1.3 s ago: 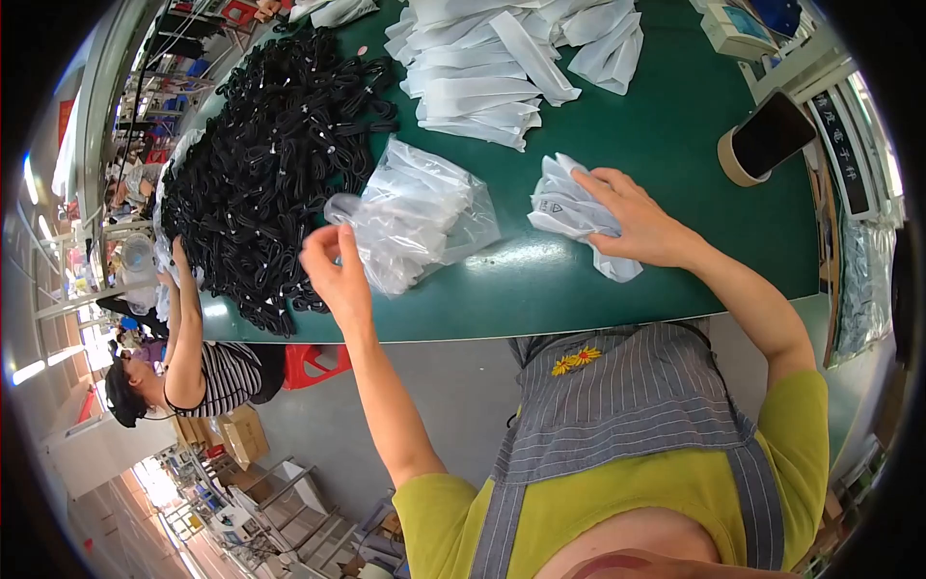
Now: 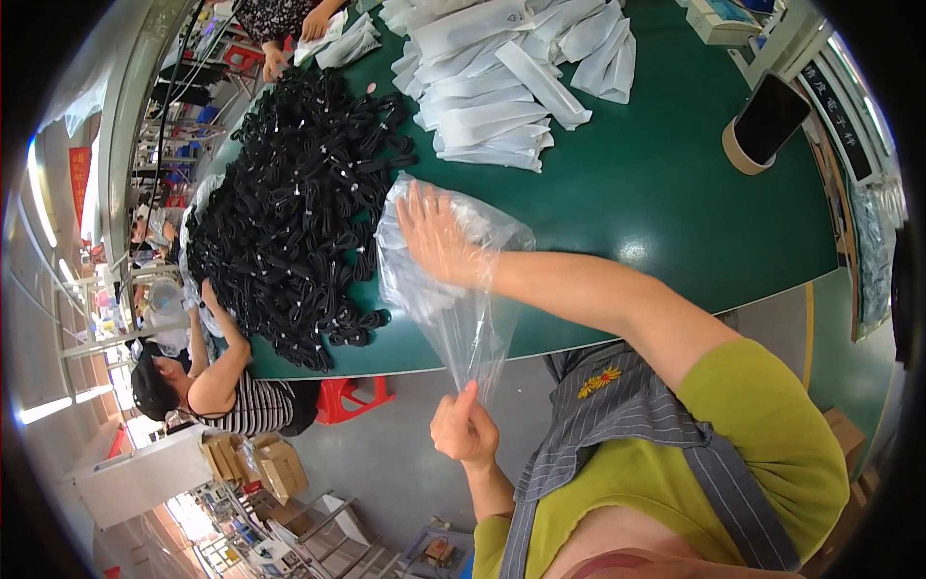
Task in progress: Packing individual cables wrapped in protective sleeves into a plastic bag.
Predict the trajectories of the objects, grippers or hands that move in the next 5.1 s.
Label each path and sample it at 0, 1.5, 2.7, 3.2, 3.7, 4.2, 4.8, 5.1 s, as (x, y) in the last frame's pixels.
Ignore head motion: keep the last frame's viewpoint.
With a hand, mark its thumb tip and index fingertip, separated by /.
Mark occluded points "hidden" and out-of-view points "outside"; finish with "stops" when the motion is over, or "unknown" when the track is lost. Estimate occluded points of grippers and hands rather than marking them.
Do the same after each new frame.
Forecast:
clear plastic bag: (449, 268) (439, 244) stops
bunch of white-sleeved cables: (489, 127) (597, 208) (618, 260) (617, 267) (620, 261) (608, 254) (602, 215) (627, 226)
left hand: (462, 395)/(467, 379) (620, 282)/(627, 263) (638, 296)/(627, 249) (638, 303)/(625, 254) (639, 294)/(620, 235) (623, 296)/(604, 228) (623, 248)/(582, 204) (642, 299)/(612, 254)
right hand: (420, 234)/(404, 196) (644, 234)/(629, 209) (585, 221)/(570, 207) (567, 205)/(565, 198) (535, 224)/(526, 217) (539, 217)/(541, 212) (656, 273)/(653, 263) (619, 274)/(627, 200)

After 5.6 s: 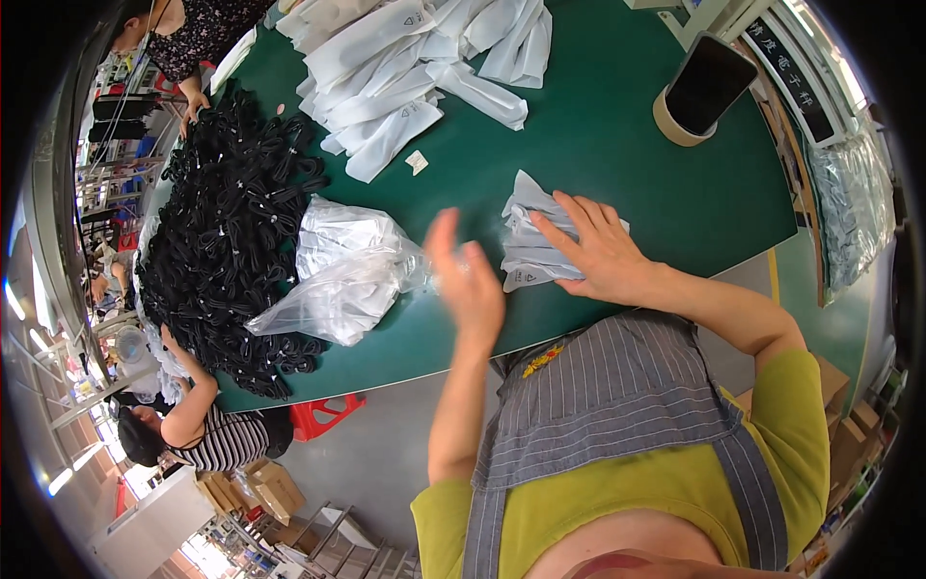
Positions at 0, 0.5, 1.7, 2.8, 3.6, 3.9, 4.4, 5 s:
clear plastic bag: (352, 268) (351, 265) (371, 283) (343, 261) (346, 257) (352, 252) (372, 244) (372, 244)
bunch of white-sleeved cables: (553, 236) (533, 258) (377, 285) hidden hidden hidden hidden hidden
bunch of white-sleeved cables: hidden hidden hidden hidden (374, 13) outside (564, 217) (560, 235)
left hand: (467, 244)/(449, 214) (317, 334)/(307, 327) (465, 351)/(449, 336) (419, 347)/(404, 333) (476, 255)/(451, 232) (435, 262)/(390, 257) (545, 288)/(552, 266) (576, 299)/(589, 272)
right hand: (565, 272)/(536, 215) (561, 286)/(514, 215) (383, 331)/(346, 286) (402, 206)/(404, 196) (380, 10)/(372, 5) outside (530, 235)/(527, 229) (614, 250)/(599, 234)

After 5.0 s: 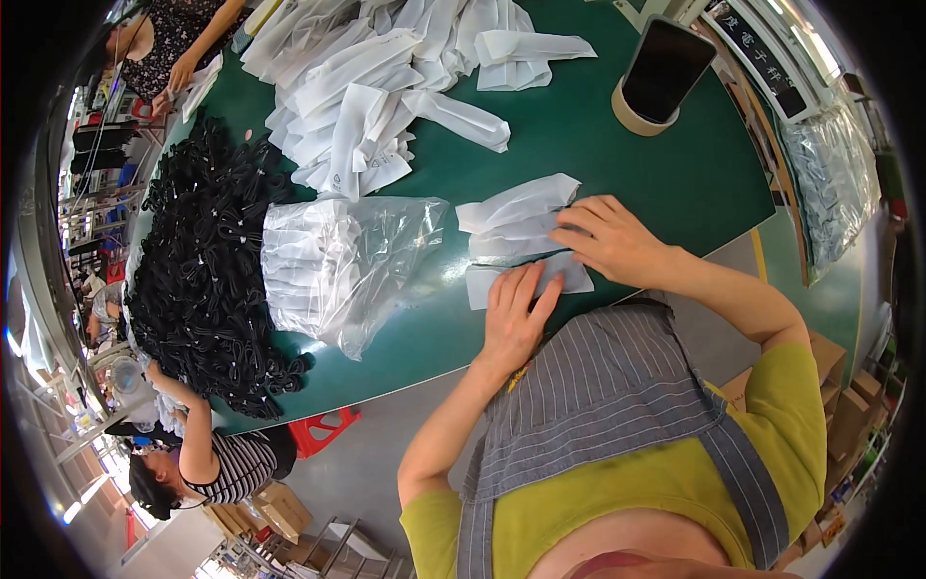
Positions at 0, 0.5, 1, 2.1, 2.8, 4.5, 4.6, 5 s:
bunch of white-sleeved cables: (524, 239) (522, 254) (534, 238) (552, 252) (524, 258) (373, 247) (373, 247) hidden
left hand: (547, 302)/(557, 273) (544, 273)/(546, 251) (560, 267)/(545, 233) (573, 299)/(526, 222) (370, 310)/(355, 295) (400, 321)/(397, 310) (397, 320)/(394, 308) (388, 314)/(384, 296)
right hand: (580, 249)/(563, 234) (566, 247)/(543, 233) (531, 186)/(508, 177) (584, 246)/(555, 210) (559, 295)/(527, 213) (377, 258)/(355, 220) (373, 257)/(351, 218) (404, 76)/(354, 34)

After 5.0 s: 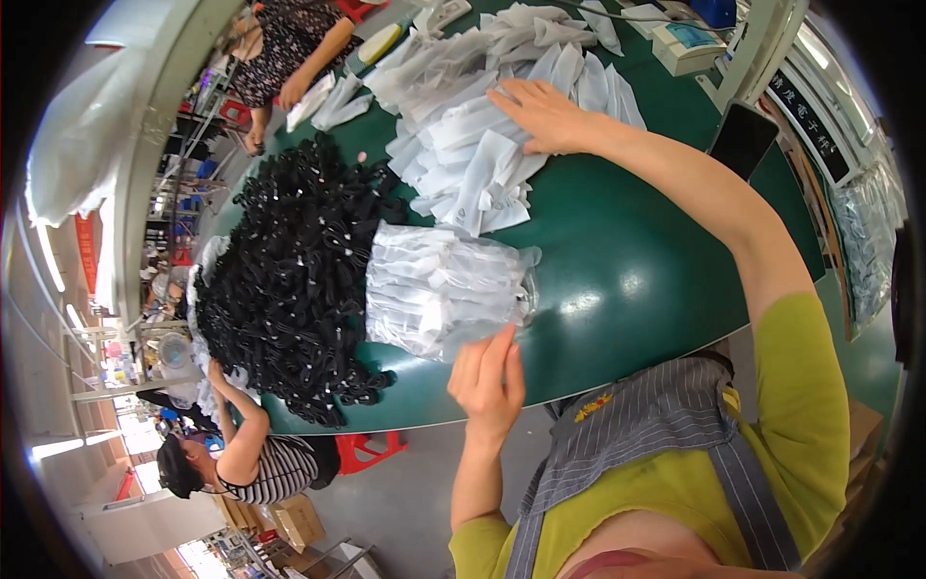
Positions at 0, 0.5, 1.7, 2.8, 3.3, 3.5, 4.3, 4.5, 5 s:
bunch of white-sleeved cables: (477, 122) (484, 105) (656, 228) (650, 231) (652, 254) (657, 295) (638, 294) (638, 301) (609, 292)
left hand: (504, 340)/(507, 322) (495, 189)/(471, 174) (620, 352)/(624, 328) (661, 338)/(664, 304) (661, 334)/(661, 303) (667, 334)/(672, 295) (657, 332)/(630, 269) (650, 342)/(627, 274) (485, 314)/(453, 284)
right hand: (523, 133)/(484, 87) (534, 111)/(514, 85) (621, 260)/(615, 253) (643, 265)/(631, 239) (640, 273)/(634, 256) (696, 233)/(685, 215) (654, 270)/(631, 260) (662, 297)/(639, 267) (642, 326)/(617, 271)

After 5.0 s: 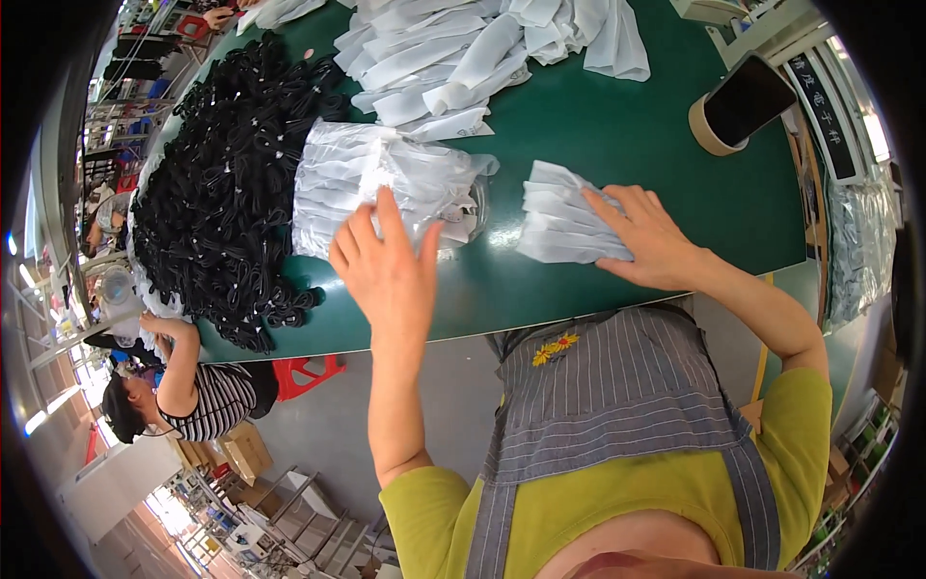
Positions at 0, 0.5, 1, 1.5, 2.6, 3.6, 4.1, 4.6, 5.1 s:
clear plastic bag: (385, 191) (386, 208) stops
bunch of white-sleeved cables: (573, 219) (412, 238) hidden hidden hidden hidden hidden hidden hidden
bunch of white-sleeved cables: (615, 39) (615, 39) (615, 39) (590, 43) (591, 180) (595, 246) (600, 244) (601, 222) (589, 224)
left hand: (423, 226)/(387, 187) (406, 268)/(407, 250) (511, 201)/(482, 148) (588, 25)/outside (542, 228)/(544, 210) (613, 272)/(628, 243) (608, 281)/(618, 234) (609, 262)/(605, 208) (600, 274)/(591, 200)
right hand: (606, 263)/(586, 196) (403, 305)/(411, 287) (599, 85)/(592, 62) (583, 72)/(601, 48) (606, 251)/(603, 232) (648, 158)/(640, 134) (630, 201)/(626, 183) (609, 128)/(594, 109) (605, 189)/(584, 174)

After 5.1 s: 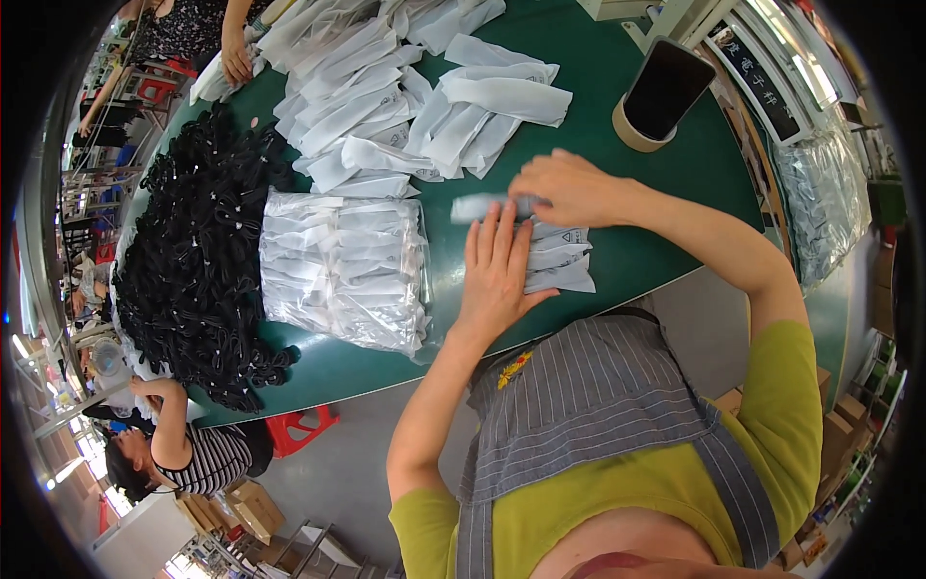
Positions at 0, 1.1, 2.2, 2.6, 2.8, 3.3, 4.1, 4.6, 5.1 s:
bunch of white-sleeved cables: (532, 246) (377, 261) hidden hidden hidden hidden hidden hidden hidden
bunch of white-sleeved cables: (492, 123) (492, 123) (520, 211) (493, 218) (503, 216) (534, 240) (531, 232) (548, 233) (551, 234)
left hand: (551, 292)/(527, 223) (406, 273)/(406, 264) (470, 264)/(474, 254) (493, 282)/(489, 248) (505, 253)/(503, 223) (549, 262)/(540, 228) (566, 274)/(553, 224) (581, 274)/(559, 214) (570, 287)/(545, 208)
right hand: (542, 209)/(520, 198) (394, 296)/(371, 250) (510, 183)/(514, 176) (524, 220)/(519, 193) (568, 212)/(556, 189) (516, 169)/(499, 155) (574, 201)/(549, 187) (532, 159)/(502, 142) (587, 214)/(564, 199)

